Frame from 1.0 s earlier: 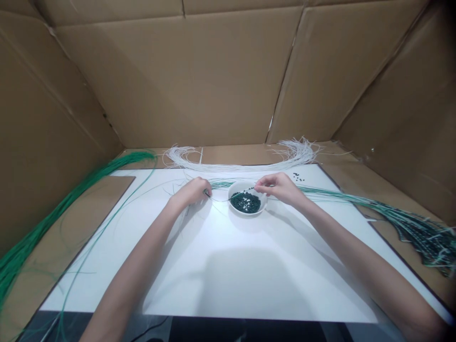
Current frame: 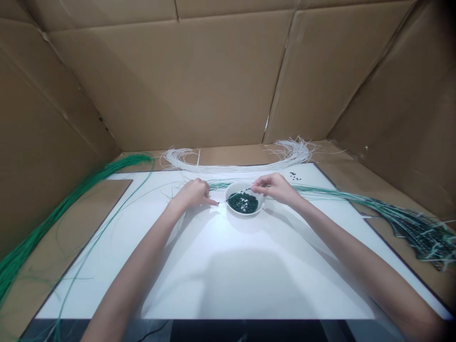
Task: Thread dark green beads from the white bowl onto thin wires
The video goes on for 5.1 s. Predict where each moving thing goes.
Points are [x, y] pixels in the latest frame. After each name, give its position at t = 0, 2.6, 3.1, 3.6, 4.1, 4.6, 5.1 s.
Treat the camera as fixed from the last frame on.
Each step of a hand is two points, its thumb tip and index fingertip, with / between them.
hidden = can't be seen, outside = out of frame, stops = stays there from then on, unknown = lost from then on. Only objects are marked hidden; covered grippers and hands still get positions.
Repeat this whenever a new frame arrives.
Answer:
thin green wire with beads: [219, 202] [218, 203] [218, 204] [237, 200] [239, 190] [232, 188] [233, 186]
right hand: [252, 189]/[254, 192] [252, 191]/[251, 196] [252, 191]/[251, 196] [250, 192]/[250, 197] [251, 192]/[246, 188] [249, 206]/[247, 210] [247, 192]/[245, 194]

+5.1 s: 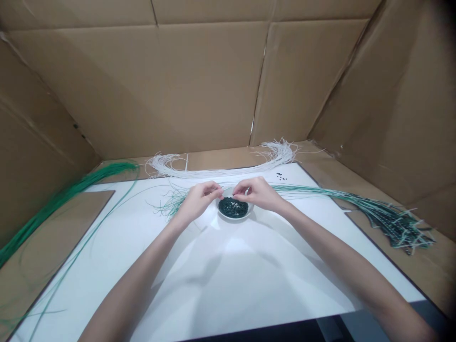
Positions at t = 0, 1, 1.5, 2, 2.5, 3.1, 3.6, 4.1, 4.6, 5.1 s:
thin green wire with beads: [222, 191] [230, 190] stops
left hand: [223, 191]/[223, 196] [227, 193]/[230, 198] [226, 194]/[230, 198] [225, 196]/[229, 199] [225, 196]/[229, 201] [225, 198]/[230, 202] stops
right hand: [236, 197]/[234, 198] [244, 190]/[239, 189] [243, 191]/[237, 190] [243, 191]/[237, 192] [243, 193]/[238, 195] stops

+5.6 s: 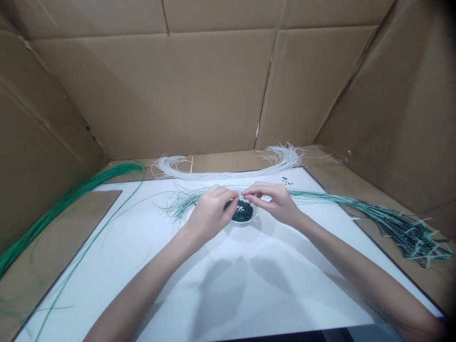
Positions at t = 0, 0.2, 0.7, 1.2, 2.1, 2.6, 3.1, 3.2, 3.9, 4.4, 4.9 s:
left hand: [236, 200]/[240, 203] [237, 199]/[241, 202] [235, 201]/[240, 206] [235, 200]/[240, 205] [235, 199]/[239, 203] [235, 199]/[240, 203] [236, 201]/[241, 205] [236, 201]/[241, 205] [238, 201]/[242, 203] [231, 193]/[234, 199] [229, 193]/[231, 199]
right hand: [248, 198]/[242, 198] [249, 197]/[243, 196] [248, 197]/[243, 196] [248, 196]/[244, 197] [248, 196]/[244, 198] [248, 195]/[244, 198] [247, 196]/[243, 198] [247, 197]/[243, 199] [246, 199]/[241, 200] [244, 214]/[236, 211] [241, 213]/[240, 216]

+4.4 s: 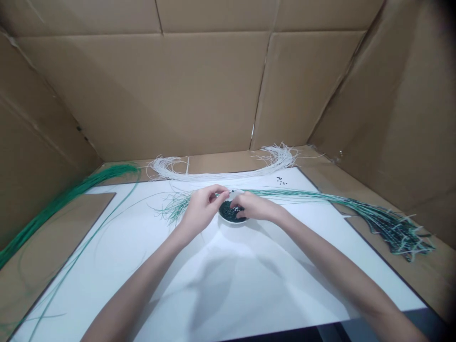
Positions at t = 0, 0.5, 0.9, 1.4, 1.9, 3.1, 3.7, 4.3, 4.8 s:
thin green wire with beads: [229, 191] [227, 190] [221, 198] [202, 222] stops
left hand: [226, 194]/[229, 200] [224, 194]/[226, 200] [221, 203]/[222, 202] [228, 218]/[229, 219] [230, 220]/[232, 219] stops
right hand: [239, 215]/[232, 211] [237, 213]/[236, 217] [243, 202]/[240, 200] [245, 212]/[243, 209] [245, 214]/[242, 209] [244, 213]/[241, 210] [243, 216]/[240, 214] [243, 217]/[242, 209] [243, 217]/[242, 210]

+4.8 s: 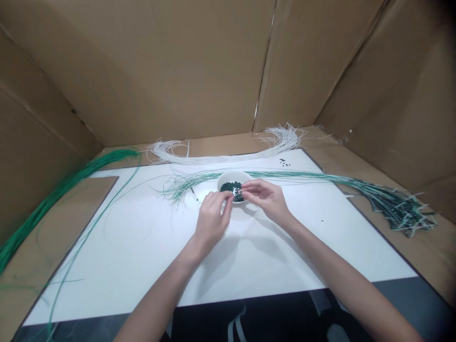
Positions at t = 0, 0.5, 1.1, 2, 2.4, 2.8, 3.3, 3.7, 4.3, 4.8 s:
thin green wire with beads: [201, 203] [200, 204] [200, 204] [201, 204] [200, 203] [198, 197] [217, 187] [223, 169] [228, 174] [227, 174]
left hand: [231, 200]/[234, 199] [232, 201]/[234, 200] [232, 201]/[234, 200] [230, 201]/[238, 195] [231, 202]/[237, 196] [227, 197]/[230, 190] [220, 188]/[221, 190] [222, 171]/[223, 174] [226, 176]/[228, 179] [226, 175]/[228, 178]
right hand: [243, 195]/[242, 189] [244, 195]/[243, 189] [244, 195]/[240, 194] [242, 195]/[240, 193] [241, 198]/[238, 192] [241, 193]/[236, 189] [237, 198]/[235, 197] [237, 186]/[233, 188] [236, 174]/[233, 173] [234, 172]/[231, 175]

